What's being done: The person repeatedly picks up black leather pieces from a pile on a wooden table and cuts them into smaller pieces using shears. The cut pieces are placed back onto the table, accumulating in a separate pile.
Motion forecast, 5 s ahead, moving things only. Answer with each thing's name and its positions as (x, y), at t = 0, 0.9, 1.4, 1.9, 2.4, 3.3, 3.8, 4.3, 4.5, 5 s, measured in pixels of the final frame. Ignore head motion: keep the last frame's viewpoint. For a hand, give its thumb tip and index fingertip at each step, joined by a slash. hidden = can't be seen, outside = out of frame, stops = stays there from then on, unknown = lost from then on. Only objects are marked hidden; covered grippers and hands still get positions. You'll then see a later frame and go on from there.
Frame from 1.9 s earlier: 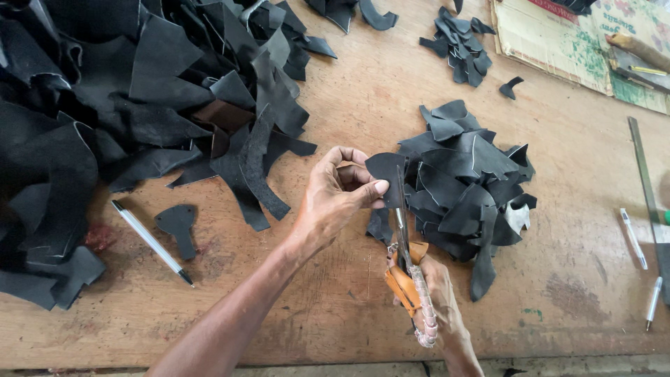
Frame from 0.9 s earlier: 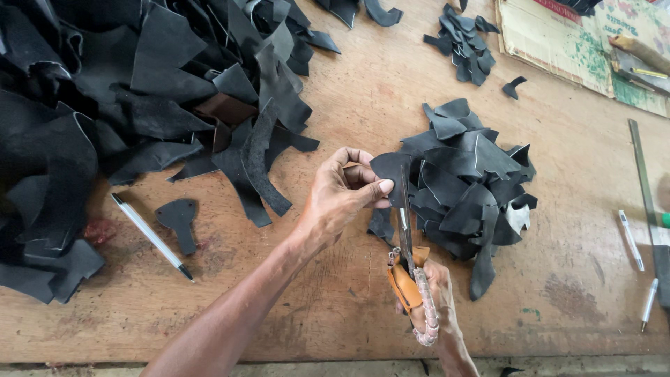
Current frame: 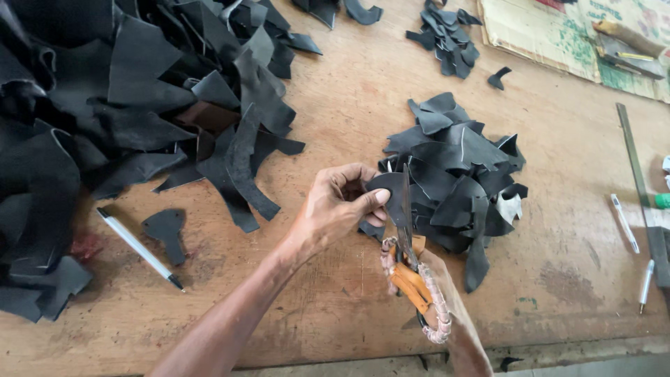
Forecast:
shears with wrapped handles: (409, 257) (412, 254) (413, 255) (416, 256) (412, 261) (409, 263) (411, 266) (411, 267) (411, 267) (413, 278)
small rounded black leather piece: (392, 193) (394, 192) (396, 197) (397, 199) (396, 203) (393, 203) (391, 207) (391, 214) (394, 217) (387, 230)
left hand: (386, 191)/(388, 188) (384, 180)/(389, 184) (387, 189)/(390, 190) (386, 191)/(391, 193) (383, 199)/(390, 202) (380, 201)/(389, 200) (376, 203)/(390, 200) (377, 208)/(392, 204) (381, 209)/(395, 208) (383, 234)/(392, 218)
right hand: (401, 260)/(391, 259) (401, 250)/(392, 251) (411, 249)/(391, 255) (401, 255)/(392, 261) (406, 269)/(393, 272) (416, 268)/(389, 267) (410, 270)/(398, 269) (400, 273)/(395, 270) (402, 271)/(397, 267) (419, 281)/(399, 284)

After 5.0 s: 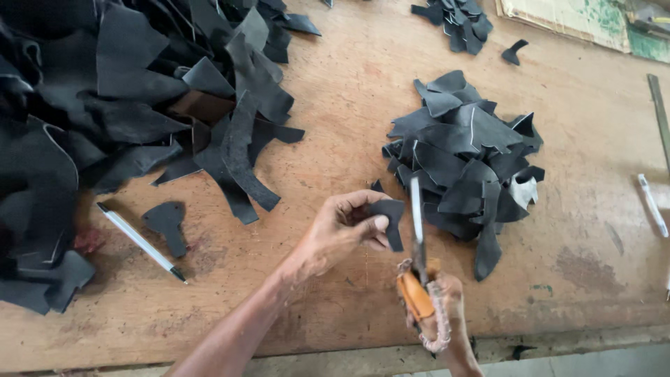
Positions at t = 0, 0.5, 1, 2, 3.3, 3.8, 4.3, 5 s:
shears with wrapped handles: (420, 267) (436, 265) (440, 277) (418, 283) (425, 290) (447, 288) (441, 293) (417, 281)
small rounded black leather piece: (390, 219) (385, 216) (395, 303) hidden hidden hidden hidden hidden
long black leather piece: (488, 245) (488, 245) (488, 245) (488, 245) (488, 245) (374, 207) (376, 204) (371, 229)
small black leather scrap: (377, 187) (377, 187) (377, 187) (391, 230) hidden hidden hidden hidden
left hand: (386, 223)/(395, 206) (391, 246)/(391, 207) (391, 303)/(405, 293) (392, 232)/(393, 200) (335, 207)/(343, 183) (372, 210)/(373, 187) (366, 208)/(371, 171) (373, 217)/(379, 212)
right hand: (426, 270)/(406, 272) (447, 270)/(417, 269) (456, 286)/(419, 273) (443, 285)/(416, 268) (440, 302)/(418, 283) (446, 301)/(428, 286) (442, 305)/(428, 293) (415, 300)/(407, 292)

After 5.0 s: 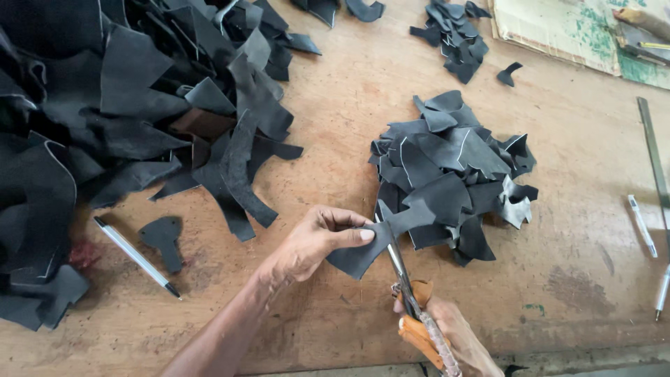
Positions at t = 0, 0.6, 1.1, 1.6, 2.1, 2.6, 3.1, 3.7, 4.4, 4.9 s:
shears with wrapped handles: (410, 298) (406, 297) (405, 303) (397, 304) (444, 292) (424, 298) (400, 296) (402, 290) (393, 273) (386, 267)
long black leather piece: (366, 244) (363, 250) (361, 258) (348, 273) (356, 249) (347, 254) (332, 160) (342, 171) (358, 178) (359, 179)
left hand: (369, 236)/(374, 231) (369, 239)/(371, 235) (369, 243)/(372, 242) (368, 258)/(369, 254) (371, 257)/(368, 245) (350, 270)/(357, 262) (348, 188)/(347, 175) (339, 177)/(344, 164) (357, 201)/(348, 182) (354, 200)/(347, 178)
right hand: (409, 318)/(400, 309) (408, 307)/(400, 308) (399, 317)/(397, 321) (397, 314)/(392, 327) (451, 297)/(427, 297) (435, 305)/(412, 300) (398, 310)/(391, 297) (388, 305)/(389, 294) (386, 281)/(376, 277) (379, 279)/(370, 271)

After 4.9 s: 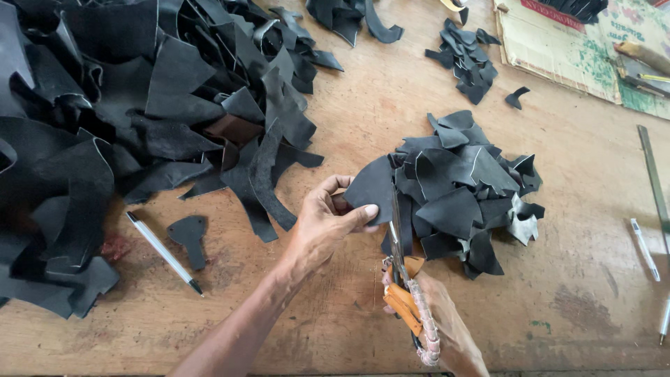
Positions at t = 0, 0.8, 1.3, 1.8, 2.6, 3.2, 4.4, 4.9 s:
long black leather piece: (373, 190) (372, 191) (371, 193) (372, 195) (384, 210) stops
left hand: (374, 208)/(367, 187) (370, 204)/(368, 194) (372, 205)/(370, 191) (372, 206)/(370, 192) (379, 209)/(388, 208) (377, 206)/(388, 209) (377, 211)/(393, 212) (377, 212)/(393, 216)
right hand: (394, 286)/(384, 279) (399, 282)/(391, 286) (400, 282)/(392, 285) (404, 282)/(396, 292) (404, 274)/(392, 277) (408, 274)/(397, 280) (401, 275)/(392, 283) (412, 277)/(398, 278)

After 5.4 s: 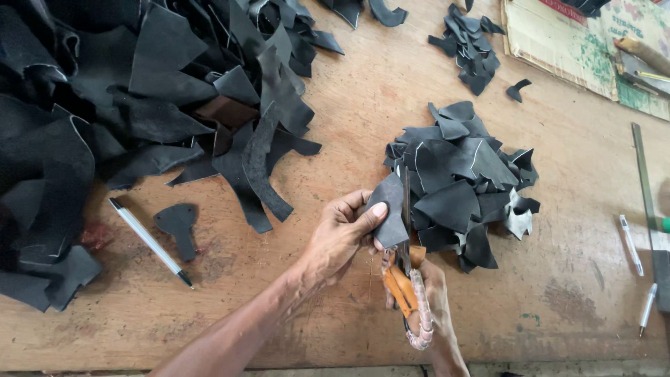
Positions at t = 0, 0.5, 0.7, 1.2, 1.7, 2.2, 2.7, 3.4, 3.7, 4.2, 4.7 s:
shears with wrapped handles: (406, 264) (411, 262) (414, 265) (413, 270) (408, 276) (408, 273) (409, 271) (413, 274) (417, 284) (404, 280) (404, 266)
long black leather piece: (389, 210) (390, 212) (391, 214) (392, 218) (375, 202) (377, 202) (378, 203) (378, 205) (378, 211) (377, 202) (376, 203)
left hand: (382, 206)/(391, 207) (383, 208)/(394, 207) (382, 208)/(396, 207) (388, 215)/(390, 207) (382, 209)/(383, 209) (382, 207)/(384, 216) (382, 205)/(383, 217) (384, 211)/(384, 221) (384, 218)/(384, 226) (383, 207)/(387, 207) (385, 205)/(389, 211)
right hand: (407, 262)/(388, 263) (408, 267)/(397, 268) (406, 273)/(399, 271) (412, 279)/(400, 275) (398, 286)/(392, 281) (401, 271)/(389, 273) (401, 272)/(390, 272) (410, 281)/(397, 281) (412, 288)/(400, 289) (395, 290)/(387, 287) (398, 267)/(389, 266)

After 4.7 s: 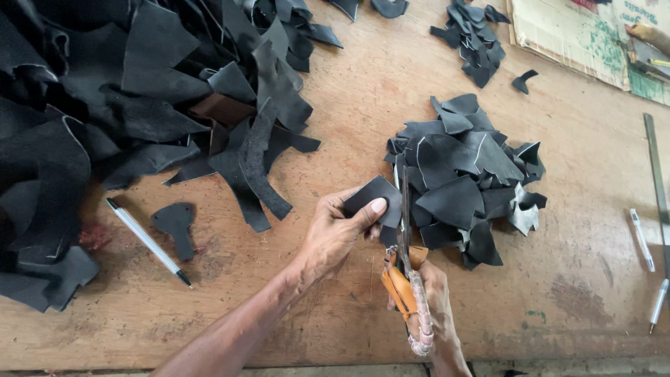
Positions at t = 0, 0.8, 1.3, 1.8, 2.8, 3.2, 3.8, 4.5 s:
shears with wrapped handles: (405, 264) (413, 271) (416, 276) (412, 276) (406, 264) (407, 264) (410, 266) (416, 272)
long black leather piece: (376, 200) (376, 205) (372, 207) (380, 188) (385, 184) (387, 186) (388, 188) (388, 196)
left hand: (384, 202)/(389, 209) (384, 209)/(390, 207) (382, 211)/(387, 203) (382, 220)/(378, 208) (377, 200)/(386, 202) (380, 199)/(387, 209) (377, 199)/(387, 207) (382, 204)/(387, 217)
right hand: (400, 265)/(390, 264) (416, 281)/(402, 283) (421, 282)/(405, 277) (404, 285)/(399, 285) (394, 281)/(386, 265) (392, 273)/(388, 267) (398, 272)/(393, 270) (415, 274)/(402, 273)

